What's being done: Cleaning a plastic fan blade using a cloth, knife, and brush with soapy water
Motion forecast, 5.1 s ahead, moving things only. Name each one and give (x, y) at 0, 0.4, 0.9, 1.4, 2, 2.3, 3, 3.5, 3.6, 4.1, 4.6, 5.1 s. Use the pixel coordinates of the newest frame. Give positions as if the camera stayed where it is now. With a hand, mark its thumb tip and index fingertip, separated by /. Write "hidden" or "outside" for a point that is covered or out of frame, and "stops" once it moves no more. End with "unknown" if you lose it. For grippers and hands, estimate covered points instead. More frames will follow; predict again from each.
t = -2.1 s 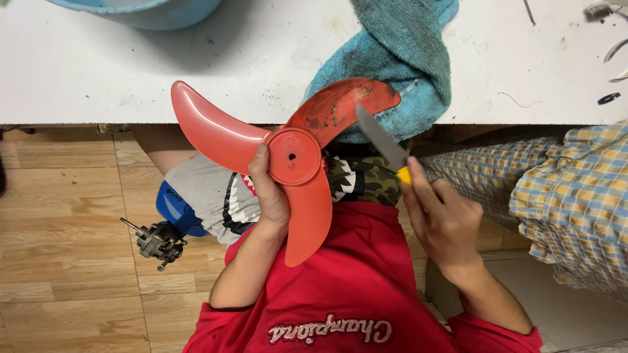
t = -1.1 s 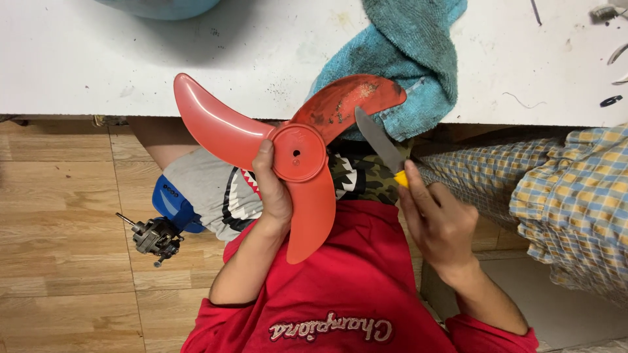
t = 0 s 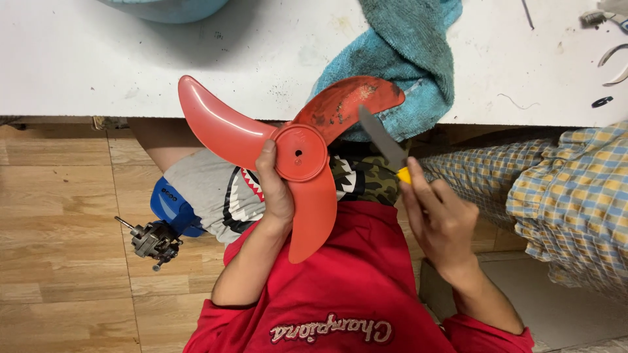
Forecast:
yellow-handled knife: (402, 171) (396, 176) (402, 168) (395, 167) (399, 166) (390, 174) (395, 171) (397, 165) (383, 177) (395, 164) (391, 166) (382, 171)
right hand: (404, 187)/(403, 167) (401, 186)/(400, 167) (400, 185)/(400, 168) (399, 182)/(399, 162) (398, 185)/(398, 163) (397, 188)/(395, 166) (396, 188)/(395, 170) (397, 185)/(396, 165) (391, 190)/(390, 170) (395, 185)/(395, 163) (396, 182)/(395, 160) (393, 183)/(389, 164)

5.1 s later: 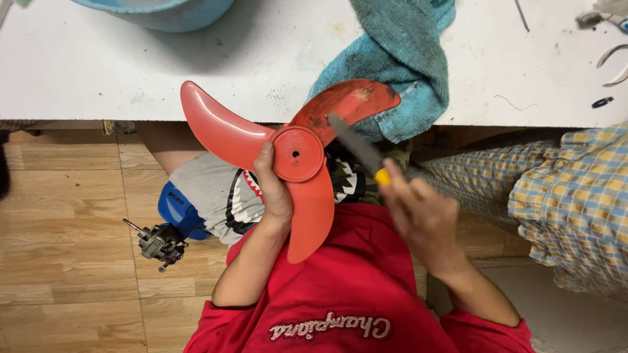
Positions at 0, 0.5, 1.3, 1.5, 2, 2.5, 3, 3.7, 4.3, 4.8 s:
red plastic fan blade: (295, 154) (296, 155) (299, 146) (291, 141) (292, 138) (248, 203) (274, 237) (298, 169) (305, 160) (294, 159)
yellow-handled knife: (381, 174) (548, 66) (523, 34) stops
dirty blue cloth: (395, 62) (395, 62) (414, 22) (366, 44) (400, 26) (436, 66) (449, 66) (432, 91) (399, 87) (389, 91)
left hand: (269, 140)/(288, 139) (266, 146)/(298, 145) (269, 135)/(267, 110) (259, 124)/(268, 106) (260, 122)/(271, 104) (211, 199)/(223, 165) (236, 243)/(238, 193) (264, 158)/(270, 133) (273, 154)/(267, 118) (264, 152)/(264, 113)
right hand: (388, 184)/(384, 165) (533, 82)/(558, 58) (383, 114)/(383, 104) (324, 134)/(302, 119) (368, 80)/(356, 71) (432, 81)/(413, 57) (407, 110)/(448, 94) (391, 115)/(395, 100) (361, 145)/(361, 126) (341, 154)/(335, 143)

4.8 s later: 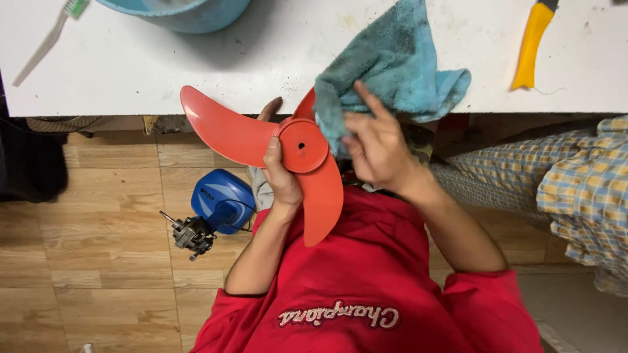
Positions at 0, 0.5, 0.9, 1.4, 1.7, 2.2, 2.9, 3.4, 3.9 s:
red plastic fan blade: (301, 146) (279, 143) (277, 163) (270, 164) (281, 161) (290, 180) (289, 184) (239, 193) (268, 172)
dirty blue cloth: (391, 76) (371, 78) (371, 96) (358, 106) (345, 107) (346, 107) (341, 107) (476, 59) (494, 53)
left hand: (272, 138)/(273, 103) (257, 117)/(276, 101) (256, 142)/(270, 100) (246, 147)/(262, 110) (264, 140)/(275, 117) (286, 154)/(290, 132) (256, 154)/(280, 132) (200, 180)/(231, 122) (235, 158)/(244, 99)
right hand: (343, 139)/(340, 130) (333, 135)/(335, 126) (336, 159)/(334, 146) (342, 148)/(325, 147) (316, 129)/(314, 116) (333, 153)/(322, 140) (333, 147)/(357, 131) (512, 45)/(524, 64) (515, 90)/(549, 23)

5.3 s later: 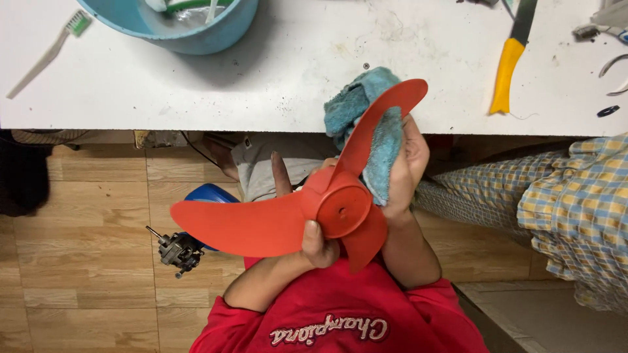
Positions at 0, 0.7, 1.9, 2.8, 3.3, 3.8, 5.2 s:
red plastic fan blade: (338, 208) (296, 207) (301, 134) (297, 142) (298, 142) (295, 142) (293, 138)
yellow-handled knife: (515, 43) (515, 43) (515, 43) (405, 112) (402, 99) (387, 112) (394, 105)
dirty blue cloth: (368, 123) (444, 99) (335, 37) stops
left hand: (321, 219)/(281, 154) (261, 203)/(263, 168) (288, 122)/(251, 85) (288, 132)/(252, 105) (295, 130)/(252, 99) (289, 131)/(241, 101) (286, 126)/(245, 98)
right hand: (395, 120)/(381, 125) (433, 102)/(448, 94) (490, 62)/(531, 54) (420, 169)/(430, 159) (427, 155)/(421, 156) (421, 160)/(413, 159) (424, 155)/(419, 156)

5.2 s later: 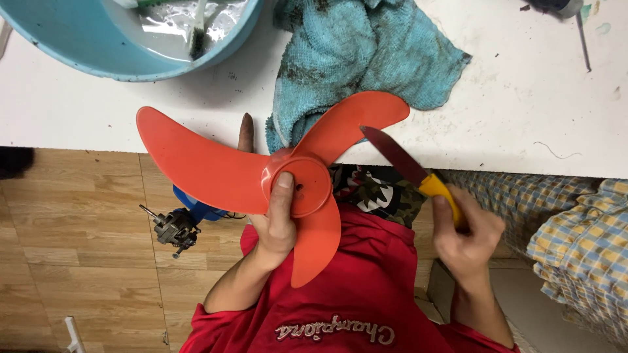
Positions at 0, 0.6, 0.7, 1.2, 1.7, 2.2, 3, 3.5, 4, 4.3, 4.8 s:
red plastic fan blade: (298, 186) (300, 184) (298, 186) (300, 185) (300, 186) (302, 185) (300, 185) (300, 185) (296, 185) (292, 190) (261, 239)
yellow-handled knife: (428, 182) (431, 180) (429, 180) (430, 180) (432, 178) (421, 185) (424, 181) (413, 192) (523, 121) (497, 68) (487, 64)
left hand: (291, 176)/(242, 130) (292, 172)/(244, 127) (290, 171)/(244, 127) (290, 171)/(247, 127) (292, 173)/(253, 129) (293, 173)/(257, 130) (294, 175)/(263, 132) (289, 173)/(256, 128) (281, 173)/(281, 148) (279, 179)/(278, 160) (253, 229)/(262, 151)
right hand: (442, 193)/(437, 193) (443, 194)/(437, 192) (445, 193)/(438, 191) (444, 192)/(438, 191) (446, 193)/(440, 191) (438, 198)/(431, 195) (441, 194)/(432, 194) (434, 201)/(427, 206) (530, 141)/(541, 126) (502, 95)/(523, 66) (439, 94)/(449, 88)

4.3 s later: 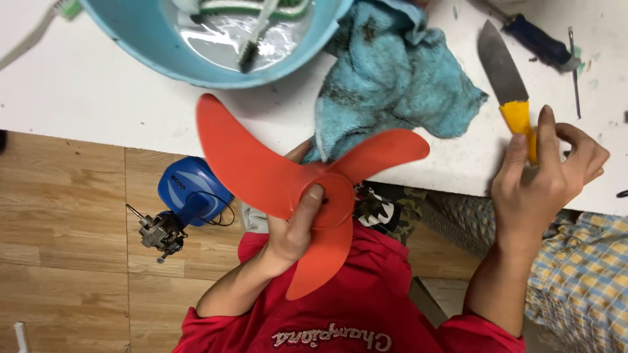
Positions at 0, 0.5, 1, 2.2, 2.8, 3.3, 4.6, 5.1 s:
red plastic fan blade: (323, 199) (296, 245) (285, 204) (278, 198) (335, 274) (352, 192) (340, 158) (329, 166)
dirty blue cloth: (392, 80) (394, 91) (448, 129) (426, 103) (471, 118) (478, 125) (487, 92) (416, 97)
left hand: (313, 188)/(310, 169) (291, 234)/(299, 159) (271, 191)/(251, 141) (267, 188)/(251, 137) (323, 320)/(320, 232) (359, 191)/(410, 210) (353, 182)/(377, 161) (362, 180)/(370, 161)
right hand: (518, 129)/(539, 106) (470, 122)/(478, 118) (484, 214)/(506, 207) (447, 144)/(456, 139) (574, 179)/(584, 168) (547, 193)/(559, 186) (570, 153)/(557, 160) (371, 188)/(369, 167)

